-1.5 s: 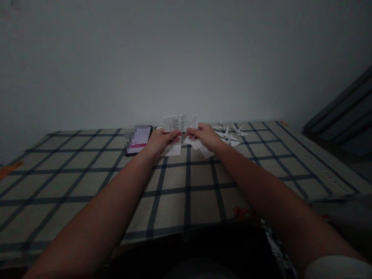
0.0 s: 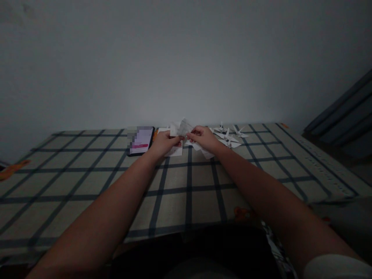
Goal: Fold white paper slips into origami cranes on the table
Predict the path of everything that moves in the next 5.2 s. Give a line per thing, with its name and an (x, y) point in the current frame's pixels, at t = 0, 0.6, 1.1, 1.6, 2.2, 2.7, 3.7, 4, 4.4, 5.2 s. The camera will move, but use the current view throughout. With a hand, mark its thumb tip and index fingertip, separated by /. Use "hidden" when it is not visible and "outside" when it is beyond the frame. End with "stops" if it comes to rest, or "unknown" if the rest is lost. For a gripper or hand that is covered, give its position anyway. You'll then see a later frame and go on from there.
white printed paper slip: (183, 129) (182, 132) (183, 133) (182, 133) (181, 134) (181, 136) (184, 140) stops
left hand: (184, 138)/(181, 140) (184, 141)/(183, 139) (184, 138)/(187, 135) (186, 135)/(185, 137) (184, 134)/(182, 135) (184, 133)/(182, 135) (185, 134)/(184, 133) (186, 135)/(185, 135) (186, 135)/(185, 136) (188, 143)/(183, 147)

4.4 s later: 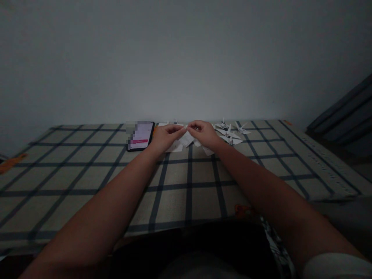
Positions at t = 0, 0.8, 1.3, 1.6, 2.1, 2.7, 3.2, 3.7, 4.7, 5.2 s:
white printed paper slip: (187, 137) (187, 136) (186, 132) (186, 130) (187, 129) (187, 131) (187, 130) (185, 132) (185, 137) (183, 134)
left hand: (187, 131)/(186, 131) (189, 139)/(184, 143) (188, 135)/(185, 135) (186, 130)/(183, 133) (186, 129)/(182, 135) (186, 131)/(183, 133) (185, 128)/(181, 133) (181, 124)/(181, 128) (185, 130)/(183, 133) (182, 125)/(181, 127)

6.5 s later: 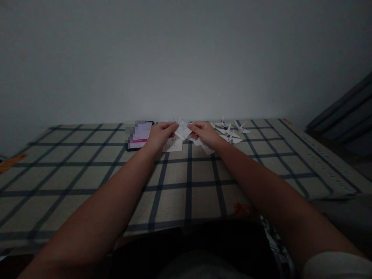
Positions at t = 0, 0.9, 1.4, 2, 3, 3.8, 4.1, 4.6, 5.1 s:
left hand: (180, 125)/(179, 126) (183, 126)/(181, 131) (187, 128)/(185, 133) (186, 133)/(186, 131) (188, 136)/(189, 135) (185, 140)/(188, 134) (184, 138)/(186, 133) (185, 136)/(186, 132) (182, 137)/(179, 126)
right hand: (187, 125)/(188, 131) (185, 132)/(182, 134) (185, 130)/(188, 134) (184, 129)/(186, 132) (188, 136)/(178, 130) (190, 128)/(184, 122) (190, 130)/(185, 131) (190, 137)/(183, 136) (188, 141)/(184, 138)

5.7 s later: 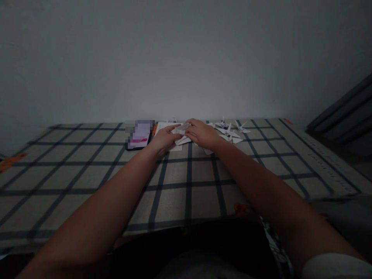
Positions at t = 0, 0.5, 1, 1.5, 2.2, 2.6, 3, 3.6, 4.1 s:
right hand: (186, 135)/(186, 134) (187, 135)/(186, 135) (187, 131)/(181, 115) (185, 130)/(181, 125) (186, 131)/(181, 127) (185, 131)/(181, 127) (185, 131)/(181, 126) (186, 130)/(183, 125) (184, 132)/(183, 122)

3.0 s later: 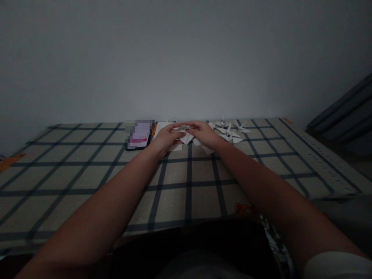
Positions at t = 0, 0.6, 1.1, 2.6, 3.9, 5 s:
left hand: (187, 135)/(187, 126) (188, 135)/(185, 125) (187, 133)/(183, 123) (186, 136)/(183, 124) (186, 129)/(185, 133) (184, 125)/(182, 127)
right hand: (185, 131)/(181, 126) (186, 130)/(183, 124) (184, 132)/(183, 122) (185, 128)/(182, 123) (185, 132)/(185, 136) (183, 133)/(185, 137)

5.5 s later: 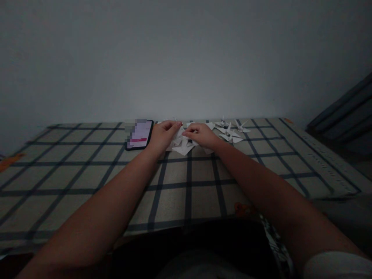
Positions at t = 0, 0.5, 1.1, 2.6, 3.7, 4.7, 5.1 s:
white printed paper slip: (183, 141) (184, 139) (185, 128) (188, 130) stops
left hand: (183, 123)/(182, 127) (183, 125)/(181, 128) (175, 118)/(182, 122) (185, 125)/(187, 128) stops
right hand: (183, 133)/(186, 137) (184, 130)/(185, 133) (188, 123)/(188, 126) (186, 124)/(192, 129) (186, 123)/(189, 128) (185, 126)/(189, 129) (187, 124)/(189, 126)

